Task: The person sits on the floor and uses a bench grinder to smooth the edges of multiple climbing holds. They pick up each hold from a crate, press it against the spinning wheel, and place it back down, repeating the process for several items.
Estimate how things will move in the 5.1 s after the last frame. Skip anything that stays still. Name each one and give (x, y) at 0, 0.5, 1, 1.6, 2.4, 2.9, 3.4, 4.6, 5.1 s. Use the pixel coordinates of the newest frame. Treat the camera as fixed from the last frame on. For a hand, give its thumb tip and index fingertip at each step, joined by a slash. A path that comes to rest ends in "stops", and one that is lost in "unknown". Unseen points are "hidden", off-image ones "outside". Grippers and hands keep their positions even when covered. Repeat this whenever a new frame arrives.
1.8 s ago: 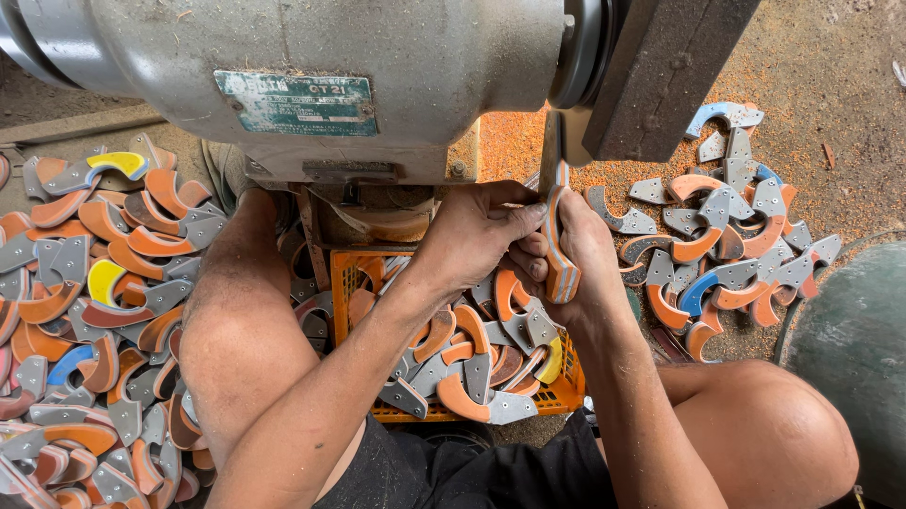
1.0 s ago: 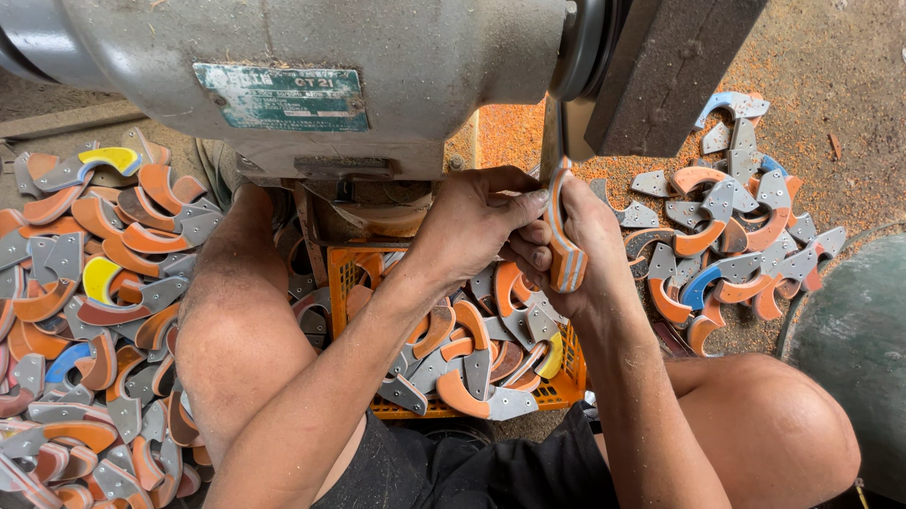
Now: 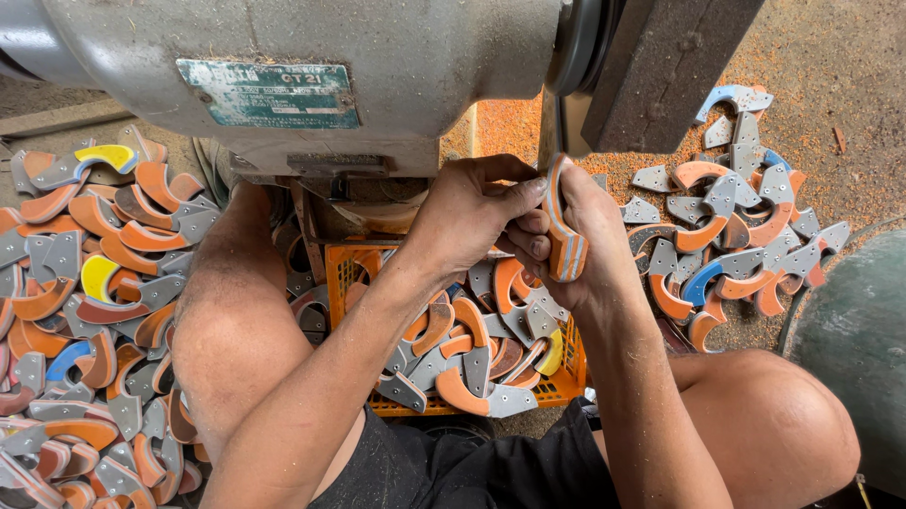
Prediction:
orange and grey curved piece with orange-striped edge: (556, 194) (540, 239) (546, 241) (550, 209) (556, 188) (559, 184) (560, 182) (568, 173) (571, 170)
left hand: (539, 185)/(545, 193) (526, 246)/(538, 228) (535, 245)/(549, 237) (538, 207)/(547, 199) (541, 182)/(554, 183) (543, 177)/(551, 178) (542, 171)/(553, 175) (549, 154)/(561, 171) (549, 151)/(556, 174)
right hand: (567, 155)/(544, 198) (549, 213)/(518, 246) (565, 216)/(528, 247) (567, 174)/(536, 230) (570, 156)/(545, 199) (574, 148)/(549, 203) (570, 149)/(548, 192) (571, 121)/(554, 166) (572, 129)/(557, 169)

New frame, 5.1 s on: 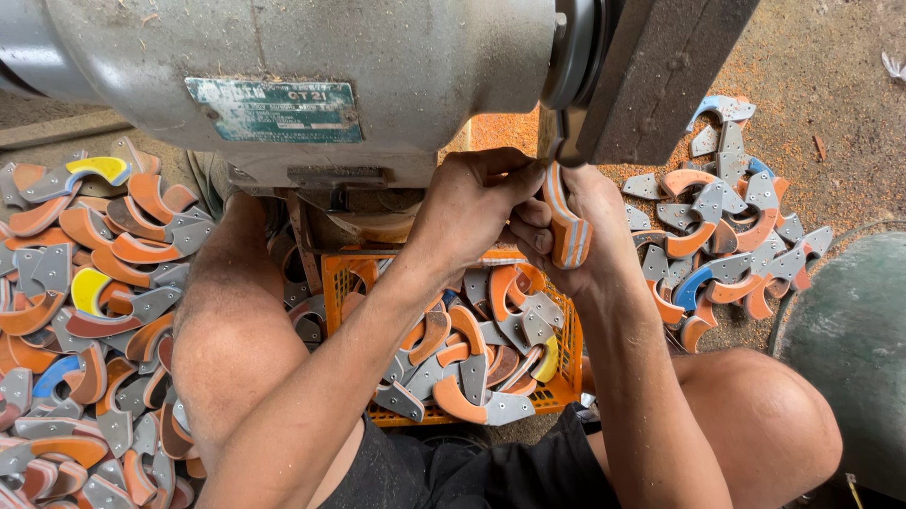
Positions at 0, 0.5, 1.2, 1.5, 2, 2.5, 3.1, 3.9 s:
orange and grey curved piece with orange-striped edge: (556, 188) (527, 216) (544, 233) (543, 227) (550, 179) (550, 163) (533, 181) (412, 295)
left hand: (536, 170)/(543, 192) (542, 249)/(503, 175) (545, 281)/(527, 277) (546, 270)/(524, 273) (543, 206)/(535, 237) (543, 188)/(531, 228) (540, 199)/(522, 214) (314, 333)/(295, 330)
right hand: (557, 149)/(543, 187) (503, 266)/(506, 239) (510, 274)/(500, 294) (512, 263)/(505, 286) (523, 212)/(521, 241) (521, 200)/(522, 227) (507, 216)/(517, 246) (434, 363)/(410, 347)

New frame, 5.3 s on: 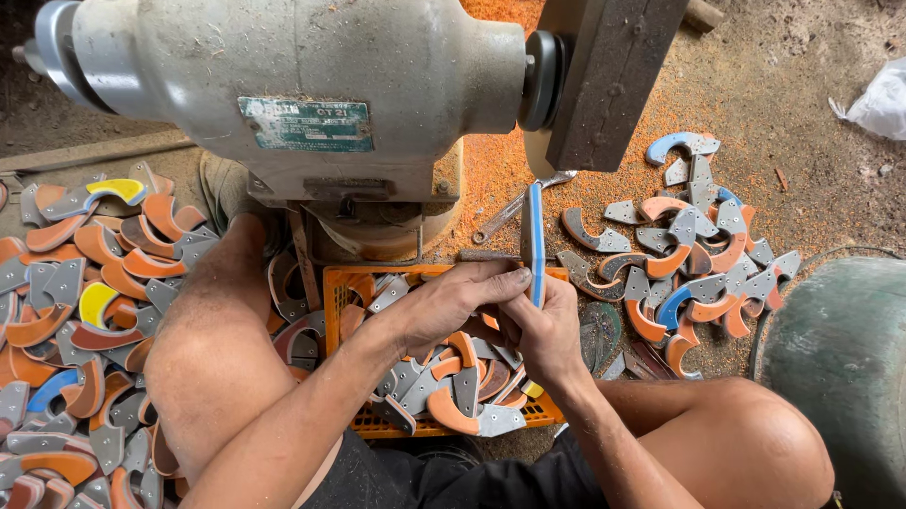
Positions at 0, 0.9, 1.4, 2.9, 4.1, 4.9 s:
orange and grey curved piece with blue-striped edge: (534, 254) (535, 251) (534, 250) (537, 231) (531, 206) (536, 198)
left hand: (522, 268)/(541, 292) (520, 268)/(540, 289) (521, 265)/(536, 296) (523, 242)/(534, 285) (517, 214)/(527, 261) (522, 201)/(531, 252)
right hand: (508, 283)/(511, 320) (507, 282)/(509, 318) (506, 279)/(509, 315) (509, 264)/(515, 291) (507, 240)/(510, 261) (510, 226)/(515, 250)

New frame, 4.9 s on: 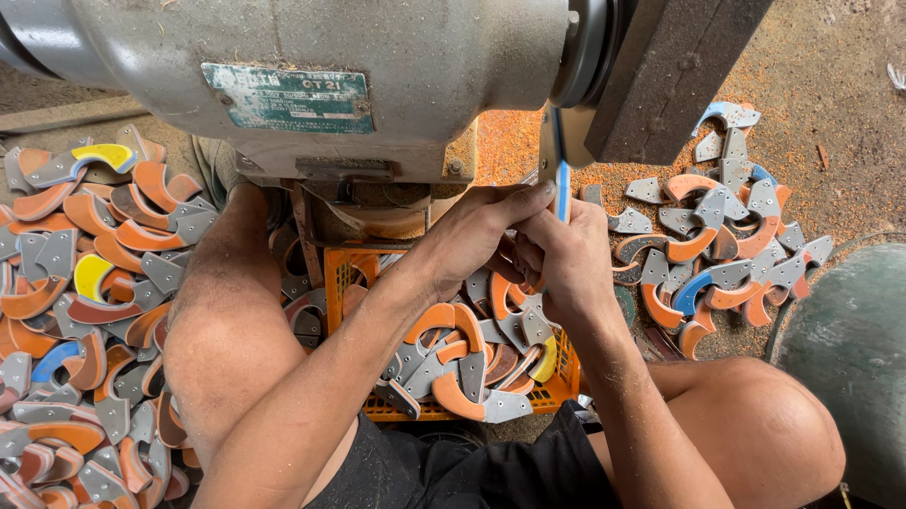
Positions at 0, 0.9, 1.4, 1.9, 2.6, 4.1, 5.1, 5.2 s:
orange and grey curved piece with blue-striped edge: (558, 177) (524, 251) (544, 260) (547, 252) (548, 243) (545, 235) (549, 225) (549, 223)
left hand: (543, 181)/(549, 237) (521, 223)/(518, 208) (533, 268)/(529, 245) (534, 259)/(544, 245) (535, 249)/(548, 240) (530, 241)/(542, 232) (534, 231)/(542, 229) (536, 228)/(543, 227)
right hand: (527, 207)/(532, 234) (533, 257)/(523, 257) (562, 236)/(525, 268) (565, 228)/(531, 259) (564, 216)/(532, 253) (549, 211)/(536, 268) (554, 202)/(533, 245) (557, 201)/(533, 239)

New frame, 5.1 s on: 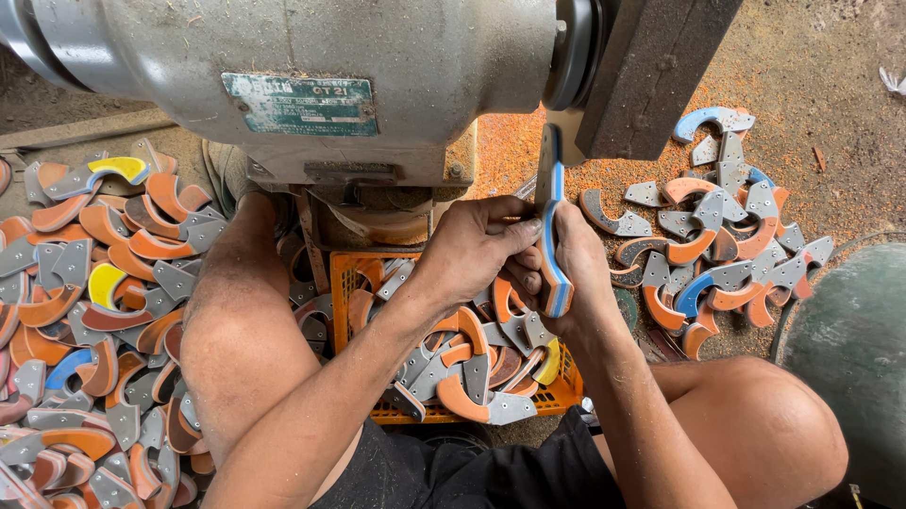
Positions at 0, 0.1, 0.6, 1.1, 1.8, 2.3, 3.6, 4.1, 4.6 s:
orange and grey curved piece with blue-striped edge: (552, 221) (552, 219) (554, 210) (558, 202) (563, 196) (562, 194) (554, 247) (561, 209) (561, 203)
left hand: (537, 226)/(545, 226) (538, 223)/(546, 223) (540, 214)/(548, 214) (543, 205)/(552, 204) (546, 197)/(554, 201) (550, 193)/(554, 197) (540, 249)/(552, 240) (544, 215)/(556, 211) (545, 203)/(555, 201)
right hand: (556, 199)/(536, 240) (559, 197)/(536, 235) (559, 187)/(534, 217) (564, 177)/(543, 218) (573, 165)/(552, 212) (571, 164)/(555, 210) (572, 221)/(535, 257) (574, 181)/(545, 231) (568, 176)/(544, 220)

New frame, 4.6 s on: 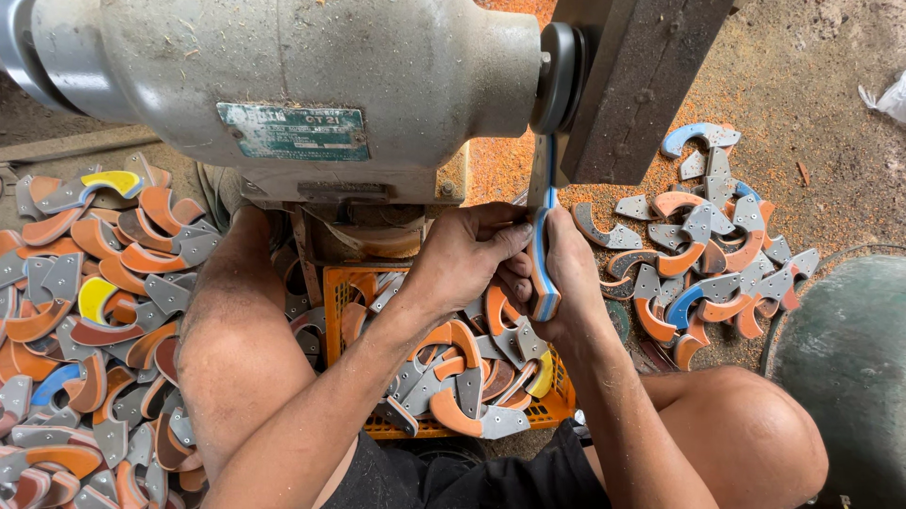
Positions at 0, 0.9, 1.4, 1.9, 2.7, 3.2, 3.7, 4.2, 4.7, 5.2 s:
orange and grey curved piece with blue-striped edge: (542, 229) (547, 222) (549, 222) (550, 218) (552, 210) (524, 244) (542, 262) (545, 248) (554, 196) (555, 190)
left hand: (526, 230)/(537, 226) (530, 216)/(541, 218) (531, 215)/(542, 220) (533, 211)/(546, 221) (536, 199)/(547, 209) (528, 257)/(509, 213) (545, 315)/(540, 276) (544, 295)/(531, 297) (548, 229)/(541, 261) (546, 212)/(537, 249)
right hand: (549, 203)/(526, 246) (556, 191)/(541, 240) (553, 195)/(534, 229) (551, 182)/(536, 227) (552, 175)/(540, 218) (506, 269)/(505, 263) (512, 300)/(511, 320) (510, 288)/(507, 310) (525, 236)/(526, 264) (526, 227)/(529, 251)

